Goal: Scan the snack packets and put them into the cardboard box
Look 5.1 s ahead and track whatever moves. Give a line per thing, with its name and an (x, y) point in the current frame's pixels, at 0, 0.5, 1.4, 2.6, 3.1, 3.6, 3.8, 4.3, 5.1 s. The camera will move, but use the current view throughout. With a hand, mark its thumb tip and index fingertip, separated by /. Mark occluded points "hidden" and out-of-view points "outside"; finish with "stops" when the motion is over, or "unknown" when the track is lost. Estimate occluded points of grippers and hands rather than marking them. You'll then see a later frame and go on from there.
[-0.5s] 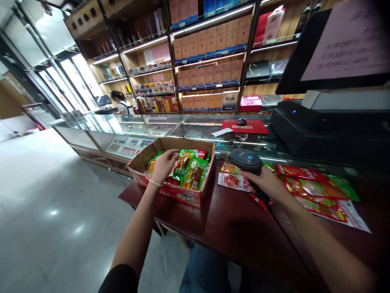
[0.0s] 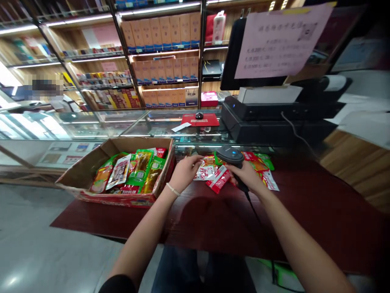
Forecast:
black handheld barcode scanner: (232, 159) (237, 166) (237, 168) (235, 169) (227, 163) (208, 160) (215, 159) (262, 158) (284, 159)
white packet of dark snack with red lettering: (205, 173) (202, 173) (193, 163) (200, 163) (169, 145) (130, 162) stops
red snack packet with white stripe: (242, 155) (242, 155) (242, 155) (242, 155) (242, 155) (242, 155) (242, 155) (242, 155) (254, 162)
left hand: (202, 164)/(205, 159) (206, 181)/(205, 170) (197, 165)/(192, 158) (202, 166)/(197, 161) (164, 148)/(155, 136) (127, 156)/(127, 147) (142, 153)/(145, 145) (222, 163)/(225, 158) (242, 162)/(246, 160)
right hand: (224, 165)/(229, 170) (230, 171)/(235, 178) (228, 172)/(234, 178) (228, 176)/(235, 180) (218, 171)/(227, 180) (200, 168)/(208, 176) (207, 164)/(213, 170) (252, 163)/(257, 170) (273, 163)/(277, 169)

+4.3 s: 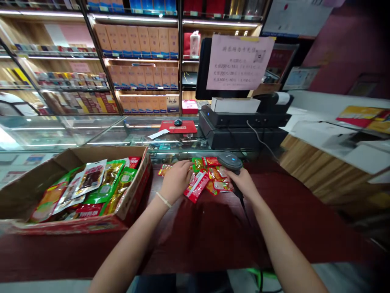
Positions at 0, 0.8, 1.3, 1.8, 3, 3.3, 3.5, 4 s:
black handheld barcode scanner: (231, 164) (250, 164) (232, 172) (216, 180) (224, 177) (215, 174) (204, 171) (209, 164)
red snack packet with white stripe: (212, 161) (227, 168) (180, 168) (173, 170) (185, 164) (132, 148) (94, 157) (86, 176)
left hand: (194, 171)/(198, 166) (216, 168)/(220, 166) (182, 167)/(181, 167) (182, 171)/(180, 170) (184, 168)/(181, 160) (123, 158)/(118, 144) (82, 164)/(78, 152) (131, 163)/(136, 158)
right hand: (223, 170)/(228, 176) (241, 168)/(245, 174) (223, 176)/(227, 184) (210, 187)/(213, 177) (214, 184)/(218, 189) (207, 182)/(211, 186) (196, 179)/(203, 187) (201, 172)/(206, 176)

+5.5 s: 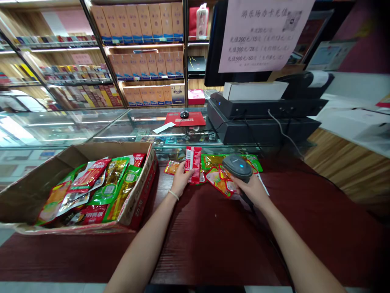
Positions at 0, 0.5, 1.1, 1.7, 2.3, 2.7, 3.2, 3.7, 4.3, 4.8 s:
black handheld barcode scanner: (238, 170) (227, 179) (230, 174) (219, 179) (202, 171) (244, 161) (293, 160) (281, 161) (227, 179) (228, 177)
red snack packet with white stripe: (193, 164) (194, 166) (195, 162) (146, 149) (102, 169) (105, 177) stops
orange snack packet with red-green border: (249, 167) (249, 167) (249, 167) (249, 167) (249, 167) (249, 167) (255, 168) (235, 166) (199, 168) (199, 168)
left hand: (195, 169)/(192, 162) (193, 171)/(193, 167) (193, 169)/(193, 164) (131, 169)/(138, 151) (113, 174)/(120, 165) (192, 171)/(196, 164) (247, 177)/(247, 171) (225, 169)/(226, 164) (197, 171)/(196, 170) (196, 171)/(195, 169)
right hand: (229, 177)/(232, 182) (221, 188)/(220, 175) (223, 183)/(226, 186) (209, 189)/(215, 195) (193, 180)/(201, 187) (233, 168)/(239, 175) (279, 162)/(278, 167) (267, 165)/(269, 174) (221, 186)/(223, 175) (223, 186)/(223, 180)

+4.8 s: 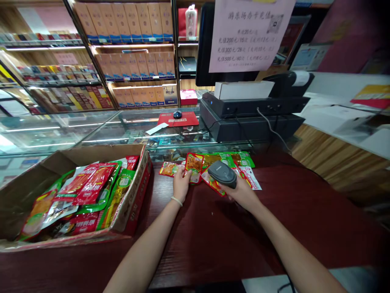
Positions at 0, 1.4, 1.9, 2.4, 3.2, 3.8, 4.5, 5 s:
black handheld barcode scanner: (223, 175) (202, 168) (260, 154) (265, 154) (216, 175) (211, 181) (213, 174) (205, 176)
orange snack packet with red-green border: (194, 168) (90, 195) stops
orange snack packet with red-yellow border: (212, 183) (212, 183) (212, 183) (225, 185) (185, 165) (181, 161) (153, 133) (115, 178)
left hand: (192, 170)/(190, 169) (132, 181)/(138, 171) (222, 172)/(224, 168) (227, 177)/(228, 174) (185, 165)/(183, 160) (179, 163)/(177, 158) (140, 158)/(144, 140) (118, 183)/(124, 174)
right hand: (218, 184)/(218, 178) (195, 178)/(204, 183) (250, 160)/(253, 166) (255, 158)/(256, 164) (210, 185)/(213, 178) (209, 191)/(208, 180) (206, 185)/(211, 190) (197, 187)/(205, 192)

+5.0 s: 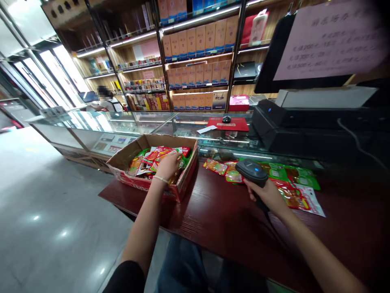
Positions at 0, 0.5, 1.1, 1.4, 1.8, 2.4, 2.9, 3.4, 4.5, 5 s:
black handheld barcode scanner: (253, 174) (304, 171) (347, 172) (343, 172) (332, 172) (318, 172) (305, 172) (272, 178) (262, 178) (268, 177)
orange snack packet with red-yellow border: (177, 158) (166, 158) (166, 158) (166, 158) (166, 158) (166, 158) (166, 158) (166, 158) (166, 158) hidden
orange snack packet with red-green border: (292, 196) (292, 196) (292, 196) (294, 194) (281, 193) (270, 183) (234, 169) (233, 167) (194, 140) (183, 151)
left hand: (180, 162)/(184, 156) (232, 156)/(237, 149) (288, 200)/(288, 186) (286, 202)/(285, 188) (277, 202)/(275, 189) (268, 191)/(269, 191) (230, 161)/(227, 162) (235, 168)/(231, 162) (191, 145)/(195, 137) (186, 149)/(190, 144)
right hand: (243, 181)/(249, 188) (289, 174)/(295, 184) (329, 173)/(330, 182) (325, 173)/(327, 180) (316, 174)/(319, 186) (304, 174)/(308, 182) (290, 175)/(296, 187) (265, 184)/(268, 184) (251, 186)/(256, 191) (257, 182)/(264, 189)

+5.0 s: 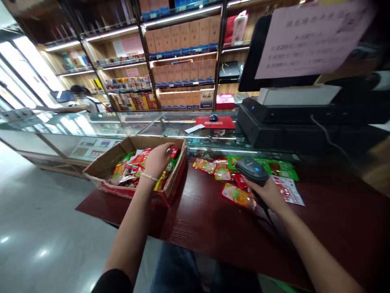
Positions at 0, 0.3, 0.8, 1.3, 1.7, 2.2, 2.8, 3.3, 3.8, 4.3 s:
black handheld barcode scanner: (253, 173) (279, 168) (304, 165) (302, 166) (287, 167) (263, 172) (271, 170) (259, 162) (226, 160) (272, 163)
orange snack packet with red-green border: (170, 152) (155, 159) stops
red snack packet with white stripe: (241, 181) (241, 181) (258, 178) (246, 161) (230, 155) (236, 157) (237, 151) (194, 130) (142, 157) (140, 159)
left hand: (172, 151)/(176, 144) (221, 154)/(223, 149) (258, 188)/(255, 174) (240, 165)/(241, 165) (231, 157)/(229, 155) (231, 166)/(230, 161) (234, 160)/(234, 155) (185, 143)/(188, 132) (149, 159)/(153, 153) (202, 160)/(209, 154)
right hand: (244, 180)/(250, 186) (266, 171)/(273, 181) (290, 167)/(292, 174) (288, 168)/(289, 175) (273, 171)/(277, 181) (256, 178)/(261, 173) (260, 176)/(267, 184) (246, 168)/(251, 178) (215, 168)/(221, 173) (260, 168)/(266, 178)

